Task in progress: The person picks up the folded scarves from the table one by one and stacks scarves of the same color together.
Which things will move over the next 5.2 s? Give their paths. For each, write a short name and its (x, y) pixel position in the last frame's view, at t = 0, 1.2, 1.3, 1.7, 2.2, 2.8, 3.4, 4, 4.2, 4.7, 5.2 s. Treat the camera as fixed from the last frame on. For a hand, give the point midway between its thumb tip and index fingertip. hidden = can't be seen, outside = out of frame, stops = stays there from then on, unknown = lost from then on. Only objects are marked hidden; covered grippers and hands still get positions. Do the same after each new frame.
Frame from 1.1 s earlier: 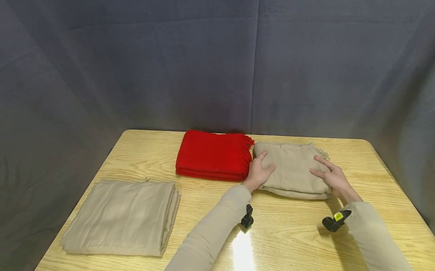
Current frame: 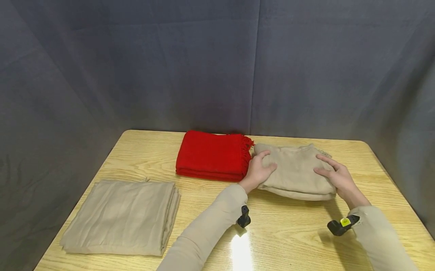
folded beige fringed scarf: (294, 171) (296, 170) (296, 170) (297, 171) (296, 172) (292, 174) (289, 176) (284, 180) (282, 182) (281, 187) (278, 194)
left hand: (271, 156) (271, 156) (271, 157) (270, 158) (266, 160) (261, 162) (256, 165) (251, 170) (250, 171) (248, 175) (246, 181)
right hand: (310, 158) (314, 158) (314, 158) (316, 160) (316, 164) (315, 167) (314, 170) (311, 174) (310, 176) (309, 183) (308, 191)

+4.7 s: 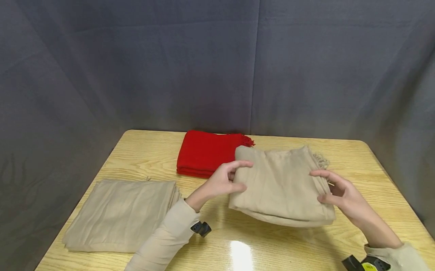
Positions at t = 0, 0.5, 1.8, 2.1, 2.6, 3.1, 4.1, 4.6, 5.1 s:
folded beige fringed scarf: (281, 186) (278, 192) (267, 209) (263, 214) (257, 220) (255, 223) stops
left hand: (249, 174) (246, 180) (238, 197) (236, 202) (232, 209) (227, 215) (202, 210) (193, 206) (183, 197)
right hand: (309, 182) (307, 189) (296, 207) (292, 212) (285, 219) (287, 224) (283, 217) (265, 214) (248, 207)

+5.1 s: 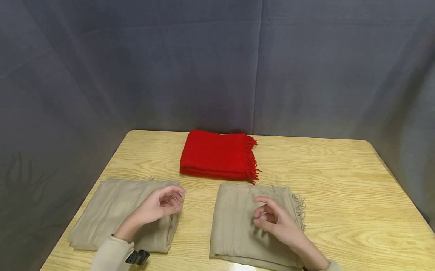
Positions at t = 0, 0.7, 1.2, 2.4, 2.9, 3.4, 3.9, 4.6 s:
left hand: (186, 197) (169, 188) (158, 187) (134, 185) (127, 183) (117, 182) (112, 184) (113, 189)
right hand: (251, 207) (228, 211) (214, 205) (189, 194) (185, 196) (183, 198) (179, 198) (174, 198)

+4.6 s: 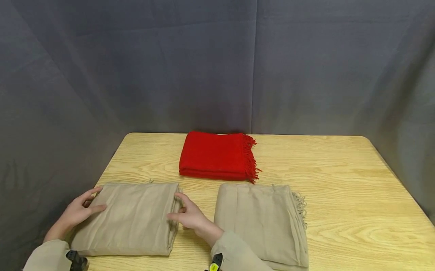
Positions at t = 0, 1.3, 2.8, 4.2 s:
large folded beige scarf: (128, 218) (128, 219) (128, 217) (143, 207)
left hand: (112, 192) (118, 196) (118, 194) (127, 186)
right hand: (174, 200) (167, 204) (170, 203) (184, 191)

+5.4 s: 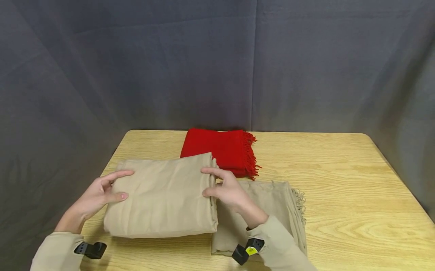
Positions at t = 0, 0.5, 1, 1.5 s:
large folded beige scarf: (163, 196) (171, 194) (180, 191) (188, 190)
left hand: (136, 181) (143, 178) (150, 177) (156, 175)
right hand: (204, 178) (213, 177) (221, 174) (228, 173)

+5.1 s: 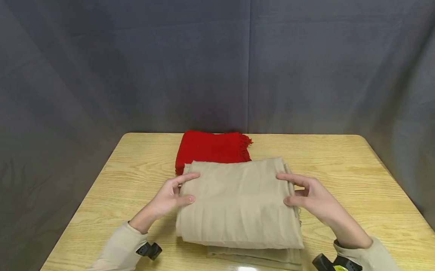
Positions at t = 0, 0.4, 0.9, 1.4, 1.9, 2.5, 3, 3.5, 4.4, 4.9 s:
large folded beige scarf: (239, 203) (242, 210) (246, 215) (249, 218) (249, 221) stops
left hand: (199, 184) (203, 189) (210, 193) (213, 196) (215, 199) (216, 201) (214, 201) (217, 206) (222, 205) (226, 204)
right hand: (277, 185) (280, 191) (284, 196) (285, 202) (285, 205) (285, 208) (287, 209) (290, 208) (282, 211) (277, 210)

